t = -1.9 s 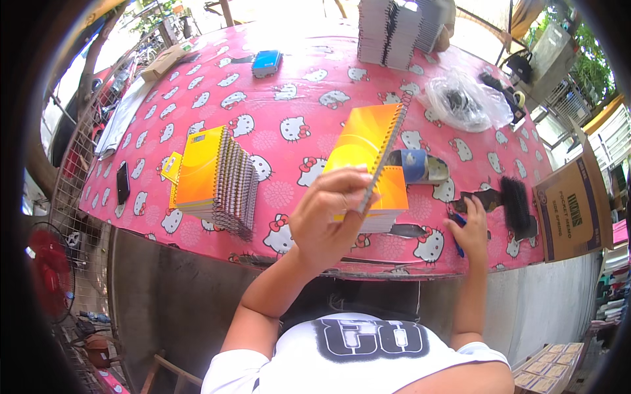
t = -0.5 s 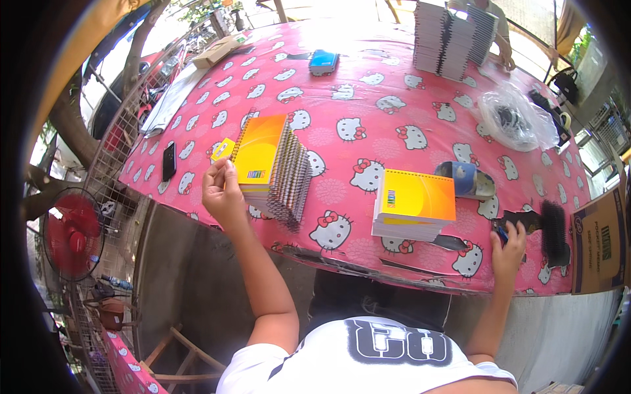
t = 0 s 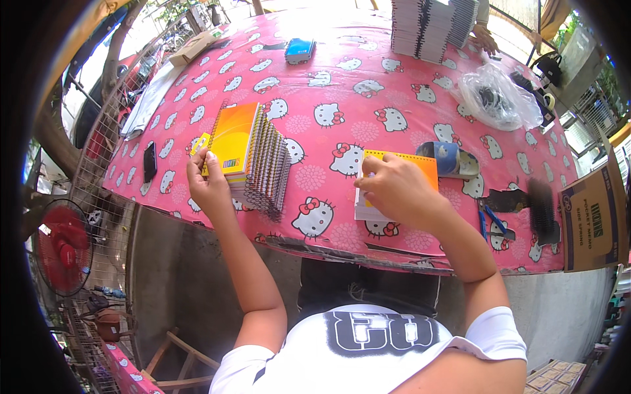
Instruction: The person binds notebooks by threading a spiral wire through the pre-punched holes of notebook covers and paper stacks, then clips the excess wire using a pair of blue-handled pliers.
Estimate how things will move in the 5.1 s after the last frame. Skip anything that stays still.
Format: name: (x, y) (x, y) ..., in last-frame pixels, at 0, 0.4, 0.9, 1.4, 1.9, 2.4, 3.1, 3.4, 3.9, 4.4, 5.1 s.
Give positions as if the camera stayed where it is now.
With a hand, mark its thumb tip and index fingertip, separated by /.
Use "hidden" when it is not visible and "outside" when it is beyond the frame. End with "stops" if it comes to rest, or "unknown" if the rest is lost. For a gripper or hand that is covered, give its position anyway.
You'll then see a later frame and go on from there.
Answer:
yellow-orange notebook: (406, 172) (404, 173) (401, 159) (417, 172) (419, 169) (418, 167) (413, 169) (414, 169) (409, 171) (408, 174) (414, 164)
blue slide sandal: (449, 161) (449, 161) (449, 161) (449, 161) (449, 161) (449, 161) (449, 161) (449, 161) (449, 161) (449, 161) (484, 147)
black spiral wire: hidden hidden hidden hidden hidden (533, 190) (460, 173) (461, 178) (453, 177) (459, 186) (444, 171)
left hand: (209, 154)/(205, 149) (232, 193)/(227, 156) (372, 155)/(372, 127) (403, 162)/(408, 150) (405, 167)/(404, 158) (416, 166)/(412, 154) (422, 171)/(415, 161) (419, 172)/(416, 159) (419, 174)/(417, 164) (420, 178)/(417, 169) (424, 170)/(414, 146)
right hand: (372, 197)/(360, 184) (375, 185)/(364, 179) (425, 176)/(441, 146) (423, 173)/(435, 155) (512, 187)/(531, 192) (525, 184)/(529, 180) (446, 178)/(451, 164) (443, 179)/(443, 165) (431, 172)/(439, 164) (460, 160)/(461, 147) (466, 158)/(461, 139)

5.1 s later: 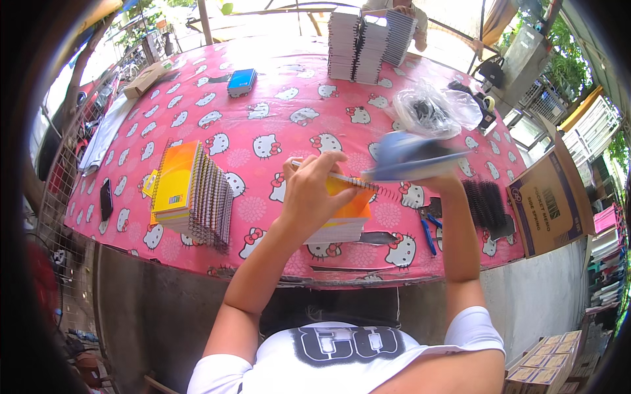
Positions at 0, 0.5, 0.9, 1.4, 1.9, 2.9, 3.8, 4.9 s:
yellow-orange notebook: (337, 185) (334, 195) (338, 194) (332, 196) (333, 200) (336, 202) (174, 182) (182, 179)
blue-handled pliers: (428, 226) (428, 226) (428, 228) (427, 230) (381, 251) (354, 260) (421, 233) (421, 233)
blue slide sandal: (414, 158) (349, 148) (376, 158) (379, 176) stops
black spiral wire: (373, 187) (354, 181) (352, 180) (357, 203) (354, 212) (355, 212) (193, 174) (164, 174)
left hand: (354, 189)/(341, 167) (314, 178)/(303, 157) (310, 181)/(305, 157) (331, 237)/(342, 224) (334, 244)/(336, 229) (337, 237)/(338, 229) (190, 127)/(193, 120) (154, 200)/(155, 205)
right hand: (398, 171)/(390, 154) (371, 154)/(365, 134) (394, 173)/(392, 149) (422, 239)/(435, 222) (379, 264)/(381, 241) (360, 262)/(353, 258) (379, 187)/(383, 167) (191, 121)/(199, 132)

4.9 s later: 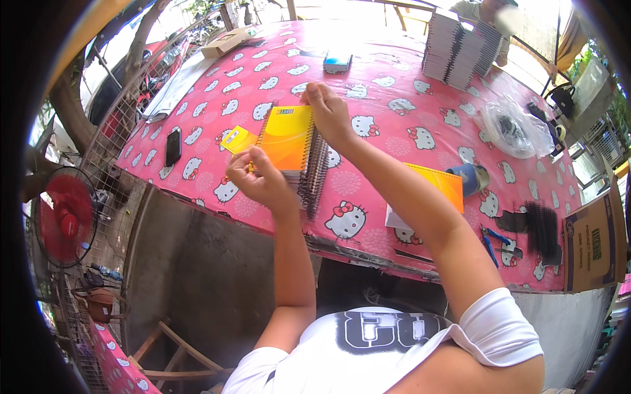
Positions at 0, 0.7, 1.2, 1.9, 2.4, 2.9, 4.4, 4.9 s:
yellow-orange notebook: (434, 187) (431, 185) (436, 186) (436, 172) (430, 189) (418, 190) (428, 190) (430, 188)
blue slide sandal: (467, 179) (467, 179) (467, 179) (467, 179) (467, 179) (467, 179) (467, 179) (471, 156)
black spiral wire: (263, 130) (304, 141) stops
black spiral wire: hidden hidden hidden hidden hidden hidden (463, 196) (478, 204)
left hand: (250, 152)/(248, 158) (368, 194)/(371, 189) (379, 167)/(377, 162) (392, 171)/(388, 163) (407, 178)/(411, 155) (433, 188)/(431, 164) (444, 194)/(441, 181) (444, 195)/(441, 178)
right hand: (305, 84)/(305, 97) (405, 208)/(396, 193) (410, 203)/(404, 189) (429, 186)/(428, 166) (448, 196)/(458, 176) (427, 200)/(441, 187) (461, 197)/(465, 183) (471, 180)/(476, 168)

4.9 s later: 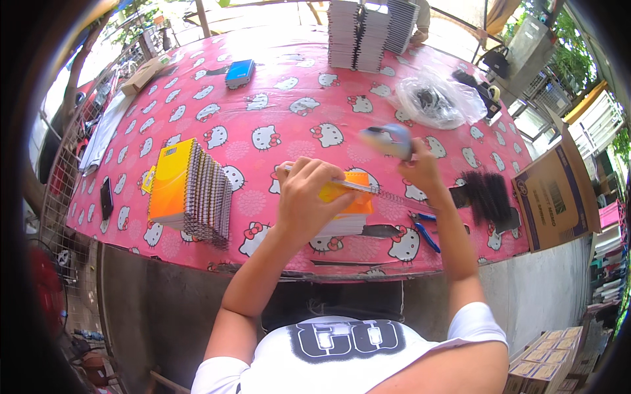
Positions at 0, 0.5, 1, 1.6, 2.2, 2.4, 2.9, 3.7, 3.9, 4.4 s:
yellow-orange notebook: (333, 190) (339, 189) (341, 182) (340, 180) (322, 184) (320, 182) (320, 185) (168, 177) stops
yellow-orange notebook: (351, 202) (351, 202) (351, 202) (351, 202) (351, 202) (351, 202) (351, 202) (351, 202) (332, 192) (327, 190)
blue-handled pliers: (422, 226) (422, 226) (422, 226) (422, 226) (419, 229) (403, 227) (345, 240) (424, 226) stops
blue slide sandal: (386, 142) (420, 142) (367, 143) (376, 136) (400, 167) stops
black spiral wire: (392, 197) (377, 191) (348, 176) (343, 163) (345, 183) (343, 178) (337, 188) (151, 178) stops
left hand: (351, 194)/(341, 178) (340, 185)/(329, 165) (308, 175)/(300, 151) (306, 167)/(297, 157) (333, 212)/(330, 203) (328, 211)/(330, 203) (320, 212)/(324, 204) (145, 197)/(137, 192) (120, 225)/(100, 213) (247, 208)/(250, 180)
right hand: (393, 167)/(397, 153) (396, 165)/(395, 147) (368, 152)/(363, 134) (386, 162)/(380, 150) (419, 235)/(433, 218) (398, 239)/(407, 217) (358, 239)/(351, 231) (348, 215)/(344, 192) (308, 216)/(300, 206) (309, 210)/(303, 204)

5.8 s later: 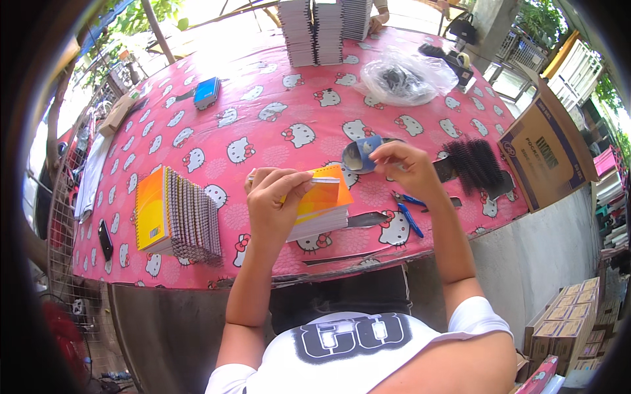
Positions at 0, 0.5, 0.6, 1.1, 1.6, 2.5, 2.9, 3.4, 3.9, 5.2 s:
blue slide sandal: (369, 155) (369, 155) (369, 155) (369, 155) (369, 155) (369, 155) (369, 155) (369, 155) (369, 155) (368, 140)
black spiral wire: hidden hidden hidden hidden hidden (362, 170) (357, 171) (343, 171) (346, 177) (348, 177)
left hand: (310, 183)/(308, 176) (306, 194)/(305, 184) (307, 195)/(305, 184) (306, 195)/(304, 185) (302, 182)/(297, 176) (326, 183)/(316, 173) (326, 179)/(318, 169) (321, 180)/(313, 170) (320, 182)/(312, 172) (318, 181)/(304, 168)
right hand: (377, 169)/(372, 158) (334, 196)/(325, 188) (335, 199)/(325, 188) (328, 184)/(323, 180) (410, 137)/(411, 134) (356, 176)/(353, 164) (349, 176)/(347, 170) (334, 174)/(340, 165) (327, 178)/(335, 172) (364, 147)/(354, 127)

